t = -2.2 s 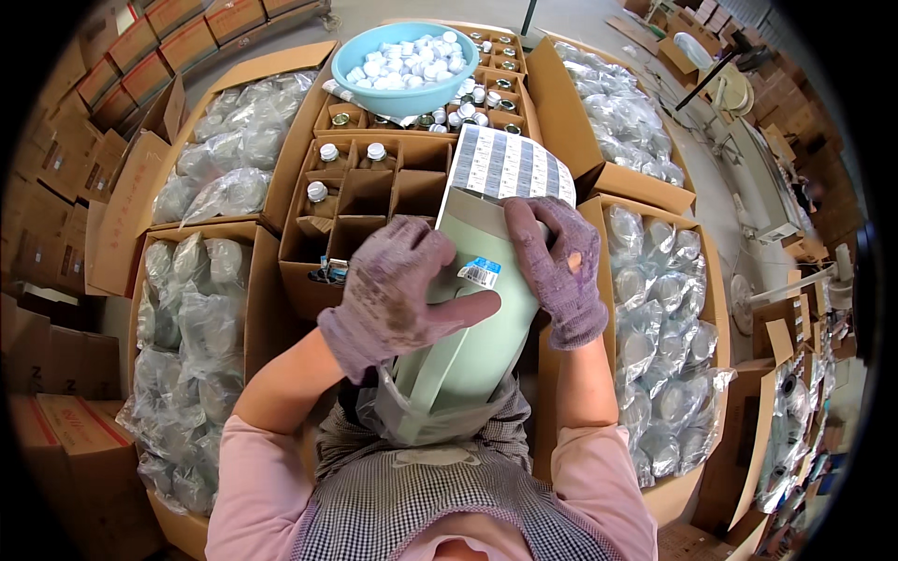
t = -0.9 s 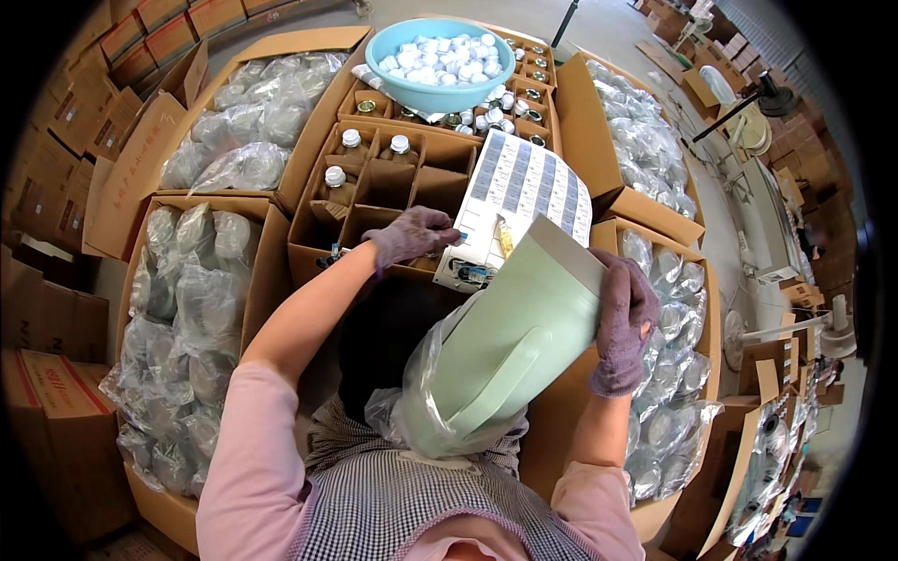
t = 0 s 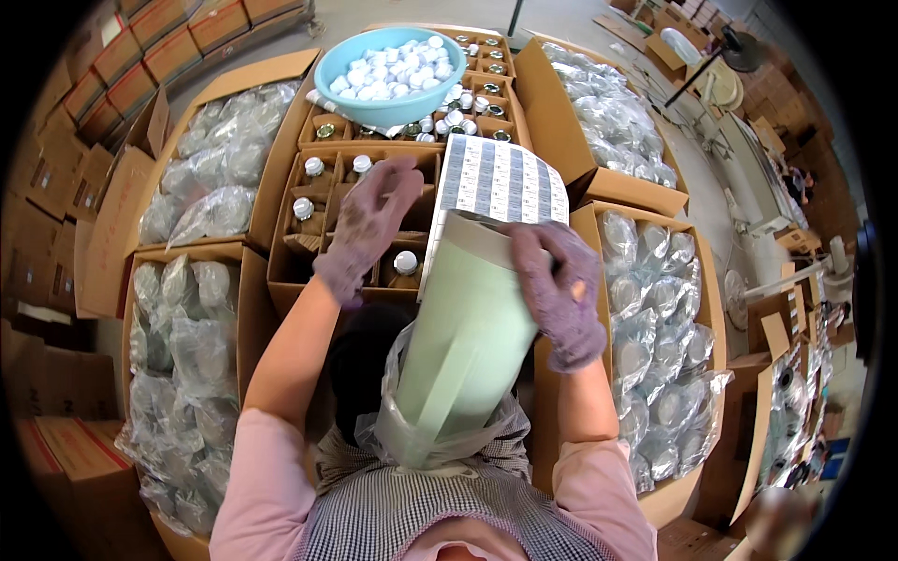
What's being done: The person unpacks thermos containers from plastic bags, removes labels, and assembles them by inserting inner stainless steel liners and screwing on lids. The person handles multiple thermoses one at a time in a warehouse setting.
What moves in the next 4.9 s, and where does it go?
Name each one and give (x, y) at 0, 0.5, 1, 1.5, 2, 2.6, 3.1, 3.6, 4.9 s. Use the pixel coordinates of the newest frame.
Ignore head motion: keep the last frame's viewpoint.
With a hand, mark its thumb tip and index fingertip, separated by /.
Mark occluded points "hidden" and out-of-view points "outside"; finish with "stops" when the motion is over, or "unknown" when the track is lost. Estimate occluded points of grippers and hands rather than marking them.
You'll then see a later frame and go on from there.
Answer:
green thermos shell with handle: (466, 341) (425, 326) (426, 289) stops
grey screw-on thermos base: (484, 236) (427, 221) (432, 188) stops
clear plastic bag: (442, 435) (394, 451) (429, 436) stops
grey and white barcode label: hidden (440, 206) (440, 206) (440, 206) (440, 187) (437, 199) stops
left hand: (421, 189)/(411, 175) (355, 217)/(375, 209) (434, 199)/(423, 199) (435, 180)/(437, 185) (445, 203)/(446, 174) (426, 209)/(437, 200) (430, 208)/(437, 196) (425, 210)/(428, 203) (433, 210)/(436, 205)
right hand: (515, 252)/(505, 230) (508, 213)/(512, 200) (447, 217)/(457, 190) (445, 210)/(455, 184) (440, 207)/(448, 194) (438, 210)/(443, 192) (436, 219)/(445, 194) (435, 221)/(444, 193) (433, 228)/(447, 188)

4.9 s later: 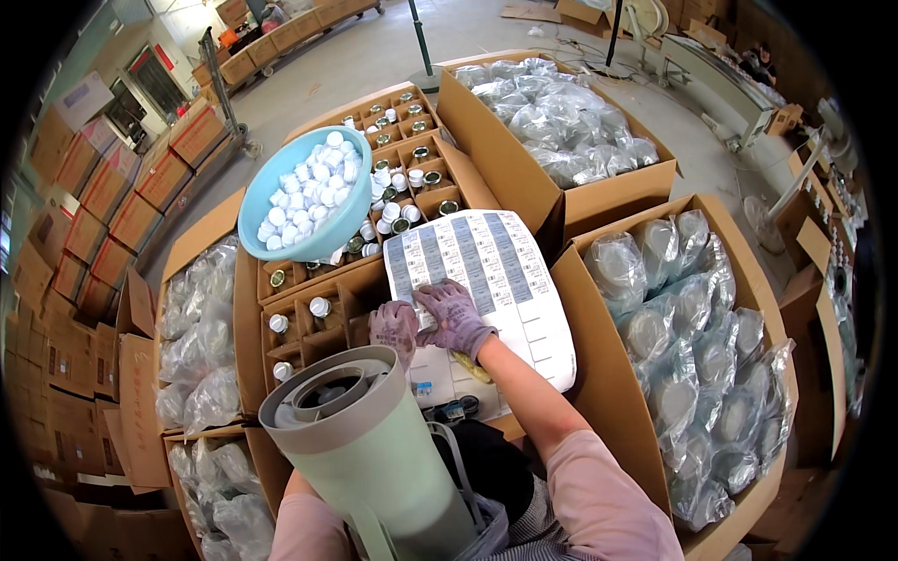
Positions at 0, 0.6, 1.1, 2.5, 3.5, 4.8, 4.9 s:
green thermos shell with handle: (386, 470) (386, 470) (399, 503) (402, 511) (410, 531) outside outside
grey screw-on thermos base: (331, 393) (331, 393) (342, 411) (356, 414) (353, 435) (272, 476) (308, 488)
clear plastic bag: (480, 536) (480, 536) (467, 550) (464, 557) outside outside outside
grey and white barcode label: (418, 311) (310, 289) (328, 474) (372, 461) (370, 488) hidden hidden
left hand: (411, 322)/(411, 318) (289, 301)/(291, 300) (284, 468)/(278, 463) (331, 468)/(323, 468) (331, 451)/(289, 403) (223, 534)/(203, 416) outside/(223, 430)
right hand: (418, 342)/(416, 293) (425, 276)/(411, 251) (367, 415)/(349, 386) (398, 455)/(362, 393) (390, 486)/(338, 419) (436, 366)/(396, 300) (429, 389)/(376, 298)

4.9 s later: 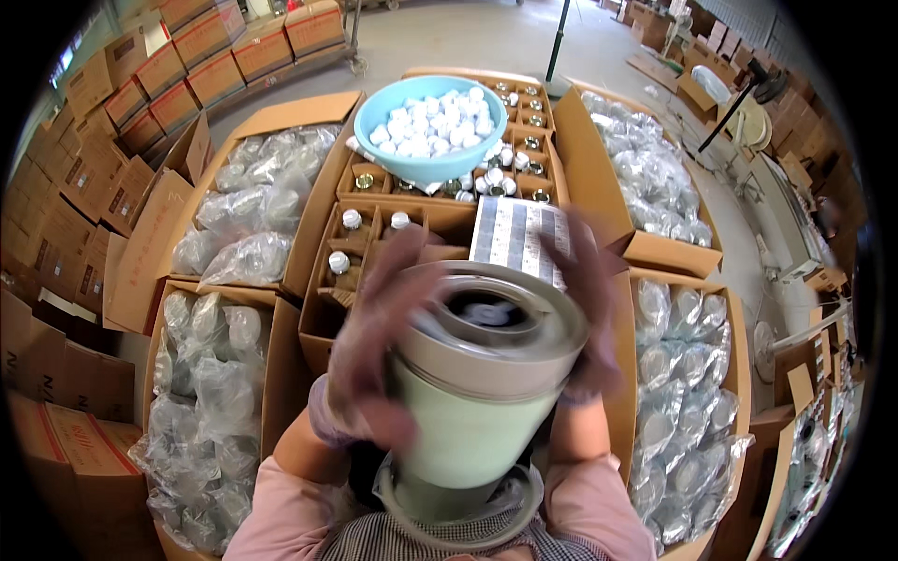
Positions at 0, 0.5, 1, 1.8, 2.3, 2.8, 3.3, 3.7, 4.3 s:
green thermos shell with handle: (463, 432) (421, 400) (421, 400) (421, 400) (421, 400) (421, 400) (421, 400) (414, 396) (428, 417)
grey screw-on thermos base: (487, 320) (423, 209) (481, 224) (462, 229) (403, 263) (300, 236) (381, 245) (387, 252) (398, 268)
shiny silver thermos liner: (398, 223) (398, 223) (398, 223) (398, 223) (399, 230) (400, 235) (360, 194) (434, 217) (437, 320)
left hand: (380, 402)/(400, 247) (416, 233)/(417, 201) (480, 278)/(481, 239) (473, 280)/(469, 241) (345, 307)/(353, 259) (271, 259)/(266, 232) (335, 189)/(390, 184) (405, 276)/(405, 226) (389, 319)/(406, 298)
right hand: (589, 282)/(543, 218) (464, 211)/(479, 166) (459, 259)/(473, 214) (466, 232)/(470, 209) (400, 194)/(408, 201) (408, 245)/(408, 225) (397, 248)/(359, 201) (467, 168)/(472, 113) (444, 332)/(438, 299)

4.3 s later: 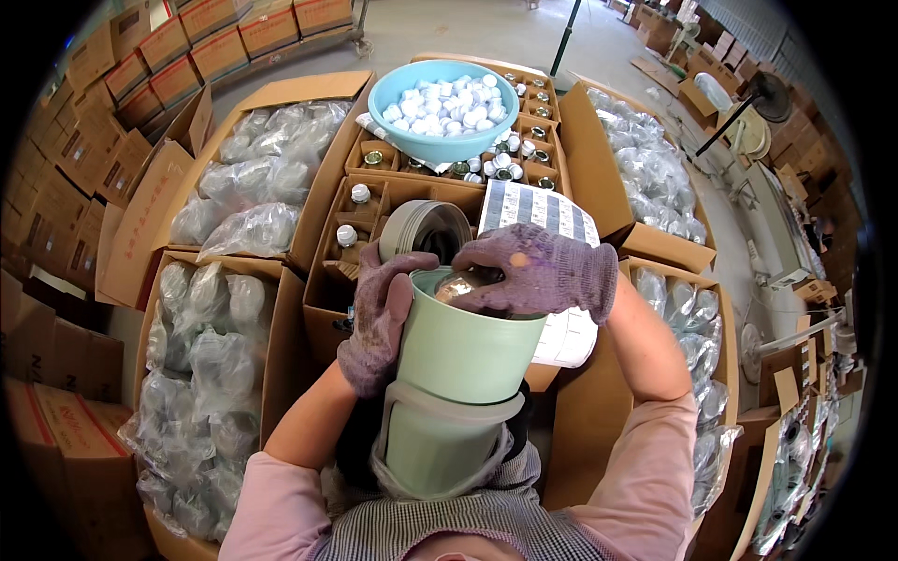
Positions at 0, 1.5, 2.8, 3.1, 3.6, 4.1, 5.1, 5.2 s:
green thermos shell with handle: (456, 381) (466, 425) (495, 423) (479, 429) (480, 435) (480, 439) (465, 437) (462, 439)
grey screw-on thermos base: (425, 234) (425, 234) (487, 314) (474, 317) (473, 314) (467, 318) (466, 341) (463, 341)
shiny silver thermos liner: (460, 289) (464, 351) hidden hidden hidden hidden hidden hidden
left hand: (417, 283)/(429, 266) (424, 319)/(432, 321) (473, 367)/(493, 318) (447, 327)/(458, 313) (398, 292)/(461, 291) (411, 291)/(462, 280) (437, 364)/(451, 337) (407, 360)/(445, 336)
right hand: (468, 300)/(461, 269) (468, 366)/(476, 336) (532, 286)/(495, 265) (555, 288)/(491, 276) (564, 307)/(501, 281) (561, 338)/(518, 283) (527, 354)/(478, 298) (509, 355)/(474, 302)

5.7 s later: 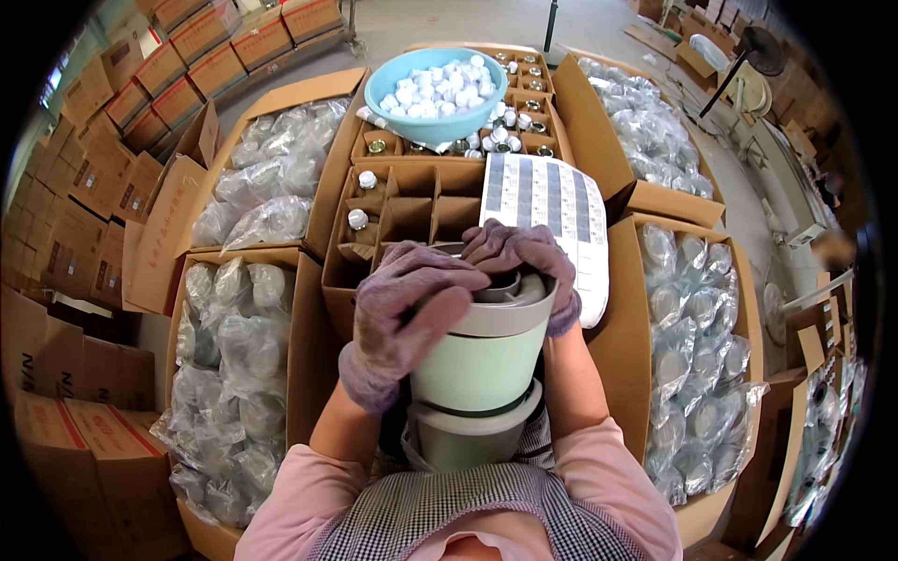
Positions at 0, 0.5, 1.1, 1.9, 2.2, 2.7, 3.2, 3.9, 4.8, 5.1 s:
green thermos shell with handle: (474, 381) (484, 383) (490, 383) (474, 373) (457, 398) (497, 405) (468, 375) (485, 361) (496, 403) (497, 390)
grey screw-on thermos base: (488, 292) (493, 290) (488, 271) (484, 268) (461, 301) (537, 345) (480, 263) (505, 246) (547, 288) (631, 267)
clear plastic bag: (456, 463) (456, 463) (456, 463) (456, 463) (456, 463) (456, 463) (431, 464) (452, 423) (511, 344) (546, 316)
left hand: (471, 299)/(479, 274) (449, 282)/(466, 276) (495, 303)/(490, 281) (441, 289)/(458, 264) (370, 324)/(439, 291) (458, 337)/(475, 321) (397, 355)/(397, 320) (398, 374)/(404, 350) (436, 376)/(435, 335) (403, 397)/(399, 374)
right hand: (521, 260)/(480, 268) (522, 260)/(491, 264) (515, 252)/(502, 275) (572, 276)/(496, 254) (488, 312)/(475, 280) (557, 360)/(536, 319) (527, 208)/(489, 216) (571, 363)/(557, 228) (633, 466)/(625, 322) (680, 347)/(730, 293)

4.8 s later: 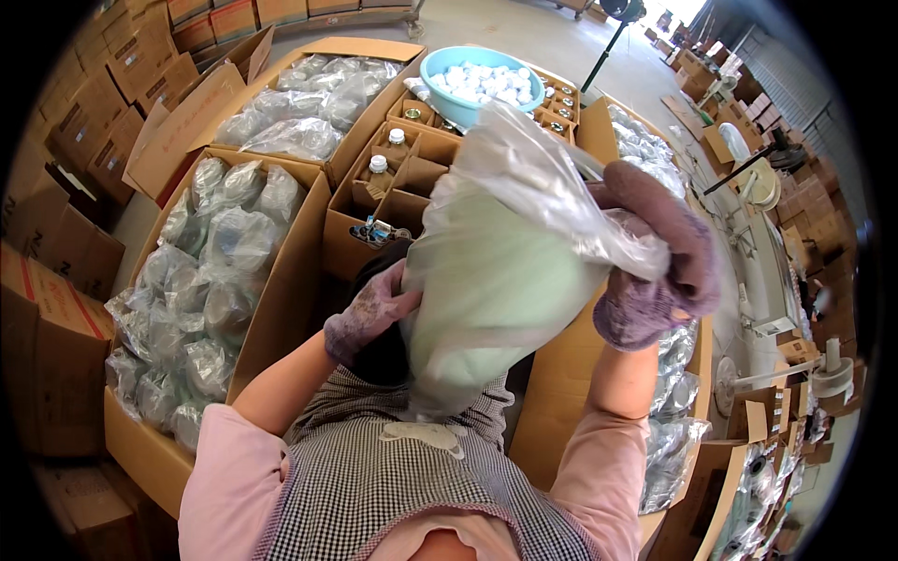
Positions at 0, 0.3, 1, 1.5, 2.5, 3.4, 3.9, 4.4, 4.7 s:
green thermos shell with handle: (491, 295) (498, 276) (490, 335) (379, 305) (258, 104) (255, 132) (249, 139) (247, 147) (231, 152)
grey screw-on thermos base: (554, 203) (618, 198) (593, 271) (537, 290) hidden hidden hidden hidden hidden
clear plastic bag: (512, 252) (543, 230) (496, 309) (406, 302) (257, 99) (253, 132) (249, 137) (246, 144) (230, 150)
left hand: (424, 292)/(430, 263) (401, 285)/(401, 268) (390, 396)/(379, 326) (296, 302)/(279, 277) (279, 129)/(284, 130) (257, 154)/(255, 153) (263, 149)/(263, 151) (283, 142)/(278, 141) (269, 138)/(267, 139)
right hand: (632, 248)/(617, 175) (650, 264)/(688, 232) (592, 259)/(583, 237) (551, 261)/(540, 226) (312, 162)/(321, 157) (270, 151)/(269, 135) (273, 159)/(274, 142) (274, 158)/(277, 140) (266, 157)/(268, 140)

